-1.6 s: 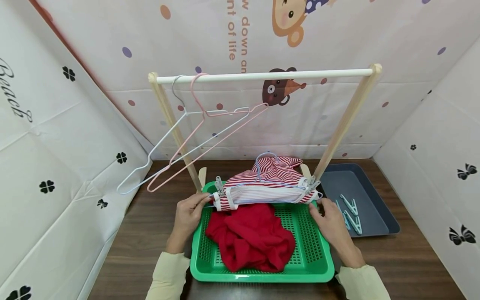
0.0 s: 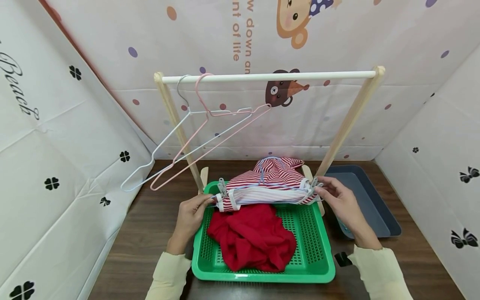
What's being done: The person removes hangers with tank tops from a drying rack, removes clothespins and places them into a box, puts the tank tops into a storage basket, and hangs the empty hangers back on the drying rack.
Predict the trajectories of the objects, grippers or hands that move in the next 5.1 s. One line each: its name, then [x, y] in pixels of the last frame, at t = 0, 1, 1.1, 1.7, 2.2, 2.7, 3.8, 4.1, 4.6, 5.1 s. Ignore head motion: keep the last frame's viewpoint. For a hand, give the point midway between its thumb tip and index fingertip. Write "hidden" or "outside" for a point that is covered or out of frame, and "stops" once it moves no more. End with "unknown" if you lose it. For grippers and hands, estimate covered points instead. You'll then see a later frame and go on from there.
gray clothespin: [313, 186] [320, 182] [320, 182] [327, 178] [353, 180] [367, 195] [370, 219] [370, 219] [370, 219] [373, 224]
right hand: [320, 185] [329, 183] [329, 182] [333, 180] [357, 182] [372, 198] [379, 224] [379, 225] [378, 225] [374, 206]

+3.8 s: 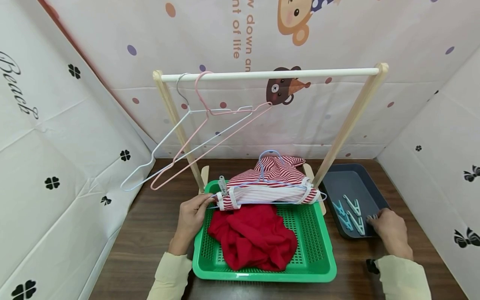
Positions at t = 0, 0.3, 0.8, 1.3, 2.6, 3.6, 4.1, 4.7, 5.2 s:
light blue hanger: [263, 182] [263, 182] [263, 183] [263, 182] [262, 183] [263, 181] [264, 173] [263, 183] [263, 183]
right hand: [381, 223] [381, 225] [380, 224] [376, 205] [310, 182] [255, 199] [241, 189] [220, 187] [220, 184]

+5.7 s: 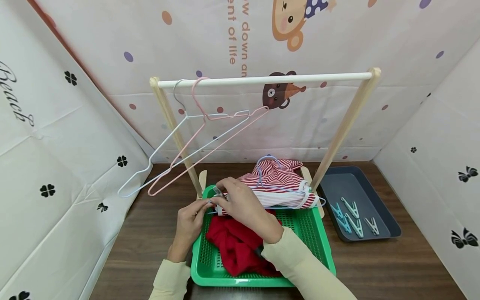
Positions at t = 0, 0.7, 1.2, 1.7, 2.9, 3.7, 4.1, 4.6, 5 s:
gray clothespin: [217, 191] [218, 190] [221, 182] [222, 182] [272, 175] [312, 169] [329, 170] [348, 176] [363, 181]
right hand: [215, 196] [217, 193] [219, 187] [220, 187] [273, 179] [313, 171] [329, 172] [349, 177] [364, 182]

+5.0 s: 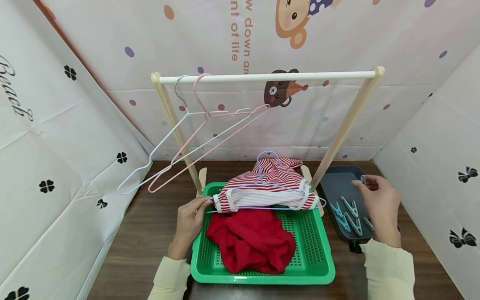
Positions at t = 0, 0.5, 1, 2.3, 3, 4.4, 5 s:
gray clothespin: [363, 180] [368, 190] [368, 195] [361, 203] [364, 198] [365, 206] [365, 206]
right hand: [365, 181] [372, 193] [374, 198] [371, 205] [371, 198] [321, 171] [289, 189]

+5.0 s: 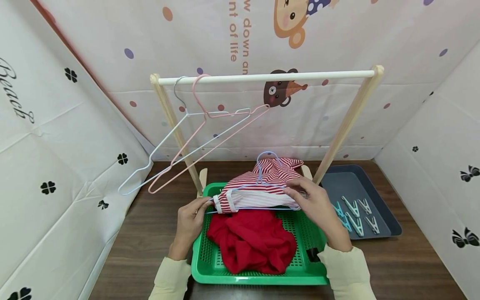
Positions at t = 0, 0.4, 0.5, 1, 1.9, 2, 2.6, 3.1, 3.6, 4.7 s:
light blue hanger: [260, 185] [261, 185] [261, 185] [260, 185] [259, 186] [259, 186] [267, 182] [272, 180] [277, 179] [282, 179]
left hand: [212, 202] [212, 202] [212, 202] [211, 198] [214, 202] [214, 202] [207, 200] [203, 199] stops
right hand: [289, 189] [288, 192] [289, 192] [289, 192] [287, 192] [288, 191] [296, 186] [300, 183] [306, 182] [312, 182]

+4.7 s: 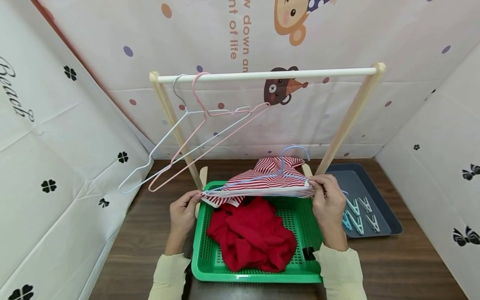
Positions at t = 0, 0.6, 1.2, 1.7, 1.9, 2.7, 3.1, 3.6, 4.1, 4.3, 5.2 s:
light blue hanger: [282, 178] [283, 178] [284, 178] [281, 172] [277, 174] [260, 185] [254, 188] [251, 191] stops
red and white striped tank top: [265, 180] [265, 180] [266, 180] [264, 182] [263, 183] [258, 189] stops
left hand: [201, 195] [201, 193] [200, 192] [200, 195] [204, 197] [209, 198] [212, 201] [212, 203] stops
right hand: [313, 180] [315, 180] [317, 179] [310, 179] [306, 180] [290, 186] [284, 189] [281, 190] [297, 186] [302, 191] [310, 194]

